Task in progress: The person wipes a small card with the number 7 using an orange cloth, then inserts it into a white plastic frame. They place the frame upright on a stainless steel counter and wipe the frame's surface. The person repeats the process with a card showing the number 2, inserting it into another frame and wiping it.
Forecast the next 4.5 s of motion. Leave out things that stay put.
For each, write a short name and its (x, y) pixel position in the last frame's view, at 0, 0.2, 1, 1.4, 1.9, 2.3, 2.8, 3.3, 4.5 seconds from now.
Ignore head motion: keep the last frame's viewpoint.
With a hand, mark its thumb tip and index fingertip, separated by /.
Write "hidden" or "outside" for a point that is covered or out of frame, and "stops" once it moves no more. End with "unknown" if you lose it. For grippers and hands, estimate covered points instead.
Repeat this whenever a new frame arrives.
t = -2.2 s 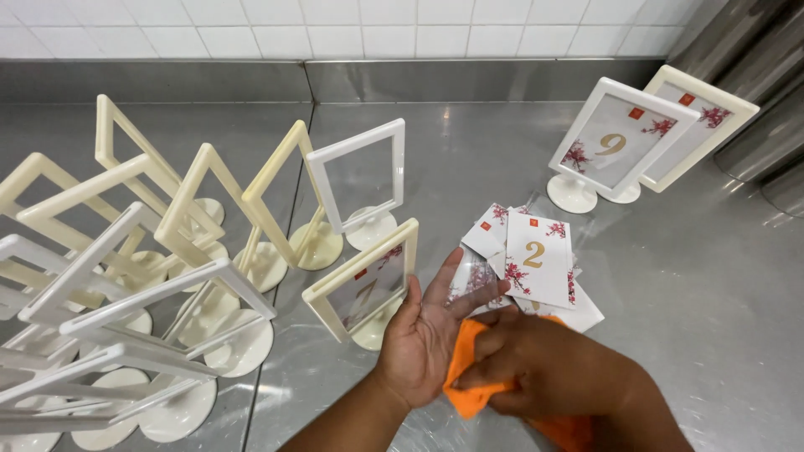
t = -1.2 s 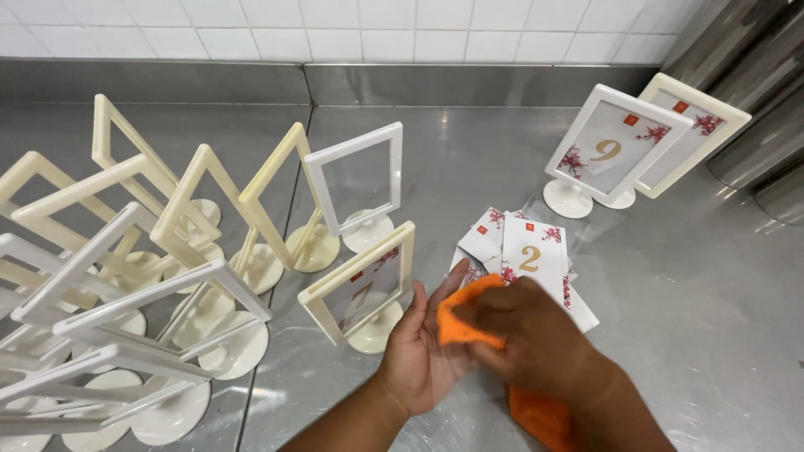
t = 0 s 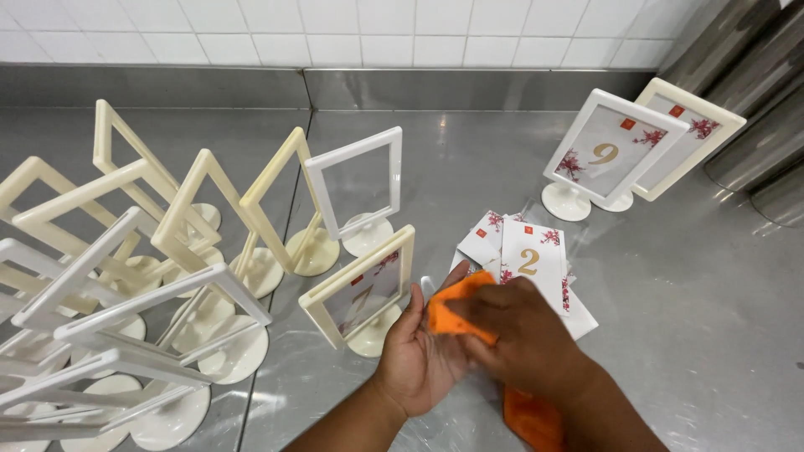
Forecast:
orange cloth: (484, 331) (487, 324) (505, 361) (473, 332) (498, 372) (506, 373) (513, 371) (514, 372) (526, 359)
left hand: (416, 283)/(468, 265) (418, 283)/(490, 289) (423, 281)/(470, 303) (429, 286)/(488, 284) (415, 277)/(467, 259) (413, 277)/(464, 258) (407, 275)/(461, 258) (415, 278)/(464, 259) (412, 278)/(470, 260)
right hand: (469, 330)/(449, 309) (468, 319)/(459, 292) (476, 307)/(471, 286) (455, 320)/(452, 299) (470, 325)/(456, 298) (470, 329)/(453, 298) (485, 314)/(470, 294) (486, 318)/(475, 306) (495, 300)/(501, 288)

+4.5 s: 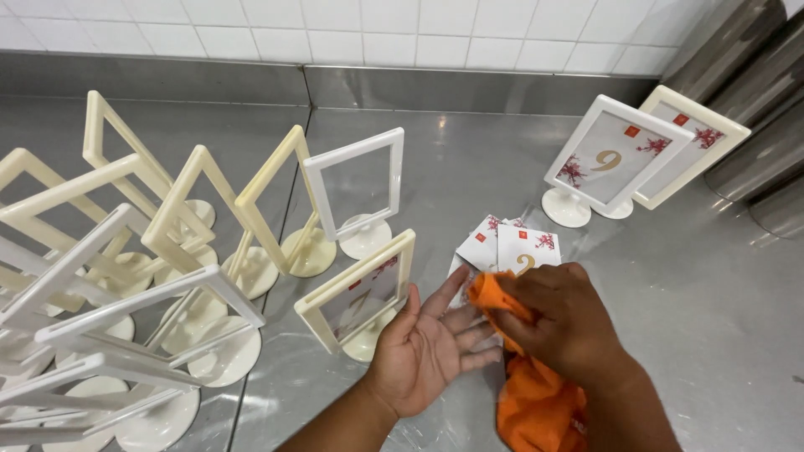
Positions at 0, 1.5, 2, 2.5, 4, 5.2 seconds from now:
orange cloth: (530, 374) (455, 392) stops
clear plastic sheet: (447, 326) (476, 319) (626, 206) (457, 161) (431, 174) (379, 203)
left hand: (411, 285)/(470, 267) (469, 331)/(481, 299) (495, 353)/(463, 360) (496, 368)/(466, 370) (495, 367)/(468, 367) (495, 376)/(464, 371)
right hand: (494, 308)/(501, 296) (491, 333)/(482, 325) (656, 200)/(657, 195) (481, 149)/(482, 139) (454, 156)/(465, 138) (423, 180)/(432, 135)

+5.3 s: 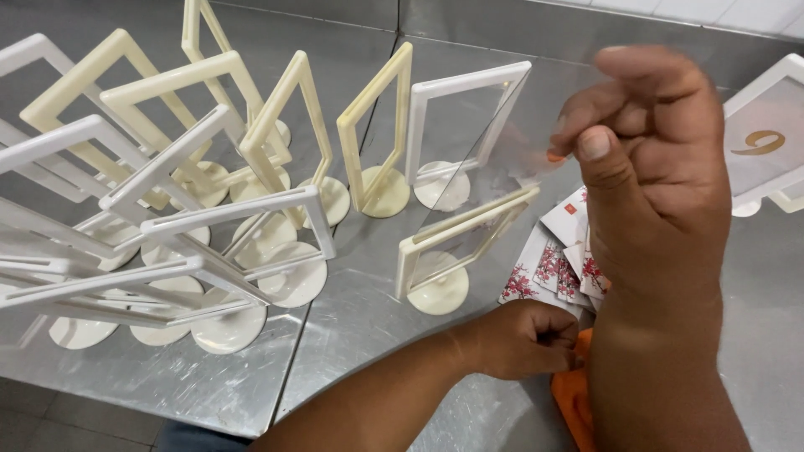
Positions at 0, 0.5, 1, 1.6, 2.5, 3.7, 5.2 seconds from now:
orange cloth: (572, 387) (572, 387) (572, 387) (572, 387) (572, 387) outside (569, 305)
clear plastic sheet: (502, 163) (466, 192) (449, 252) hidden hidden hidden hidden
cream frame with number 7 card: (460, 246) (460, 246) (460, 246) (554, 168) (515, 260) (512, 247) (509, 241)
left hand: (574, 363)/(540, 348) (575, 361)/(539, 347) (570, 360)/(542, 350) (540, 388)/(515, 370) (439, 260)/(567, 233) (459, 250)/(572, 239) (462, 230)/(522, 226)
right hand: (588, 126)/(610, 67) (534, 166)/(551, 75) (499, 244)/(453, 200) (652, 150)/(657, 86) (594, 196)/(558, 163) outside (550, 316)/(536, 286)

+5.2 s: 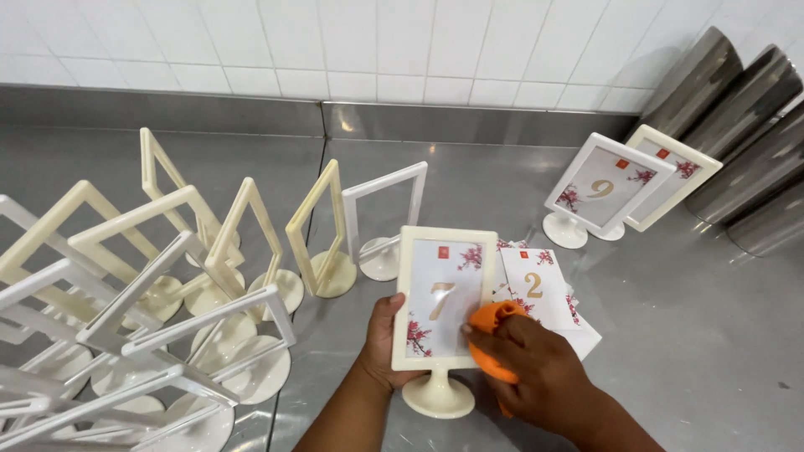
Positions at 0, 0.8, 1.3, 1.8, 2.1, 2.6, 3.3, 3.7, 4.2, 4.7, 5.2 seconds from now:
orange cloth: (495, 342) (469, 253) (483, 258) (473, 257) (477, 265) (466, 262) (465, 260) (433, 343) (437, 352) (443, 355) (462, 359)
cream frame with number 7 card: (443, 299) (449, 306) (455, 311) (455, 312) (444, 304) (448, 307) (451, 313) (441, 294) (453, 296) (452, 298) (418, 288)
left hand: (404, 297)/(451, 284) (414, 306)/(455, 296) (426, 316)/(466, 309) (427, 318)/(462, 308) (407, 308)/(448, 296) (414, 311)/(450, 298) (409, 297)/(474, 299) (388, 283)/(446, 275) (404, 283)/(468, 285) (401, 286)/(462, 297) (365, 280)/(435, 260)
right hand: (488, 355)/(470, 332) (473, 268)/(464, 231) (488, 273)/(479, 232) (475, 269)/(472, 234) (476, 258)/(458, 226) (466, 280)/(444, 239) (465, 265)/(456, 229) (410, 359)/(395, 353) (433, 353)/(417, 358) (428, 366)/(415, 357) (471, 370)/(451, 360)

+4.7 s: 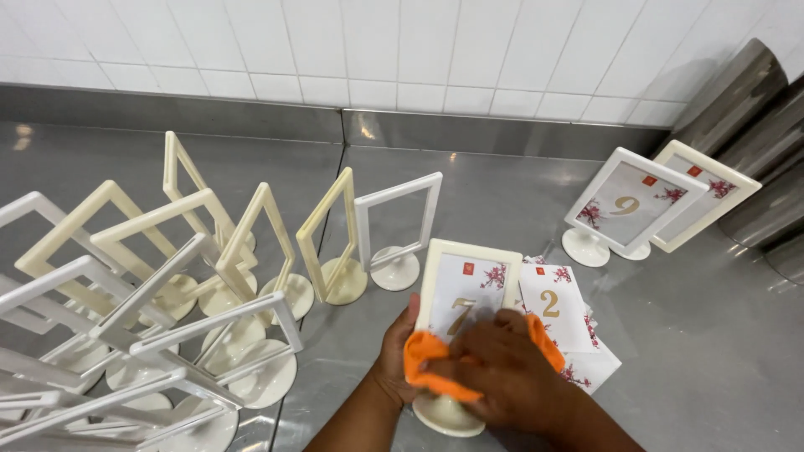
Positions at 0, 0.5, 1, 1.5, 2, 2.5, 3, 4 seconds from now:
orange cloth: (452, 370) (472, 375) (466, 390) (447, 377) (510, 339) (529, 337) (498, 331) (536, 344)
cream frame with number 7 card: (465, 311) (430, 299) (442, 303) (434, 297) (432, 298) (471, 329) (474, 355) (477, 351)
left hand: (413, 296)/(475, 311) (375, 289)/(448, 271) (393, 294)/(452, 280) (383, 288)/(449, 273) (378, 291)/(441, 268) (427, 308)/(486, 316) (448, 342)/(486, 351) (440, 347)/(500, 337)
right hand: (436, 382)/(424, 371) (481, 388)/(460, 376) (454, 396)/(433, 393) (458, 389)/(434, 372) (535, 307)/(523, 286) (533, 290)/(529, 266) (506, 320)/(479, 310) (552, 276)/(555, 307)

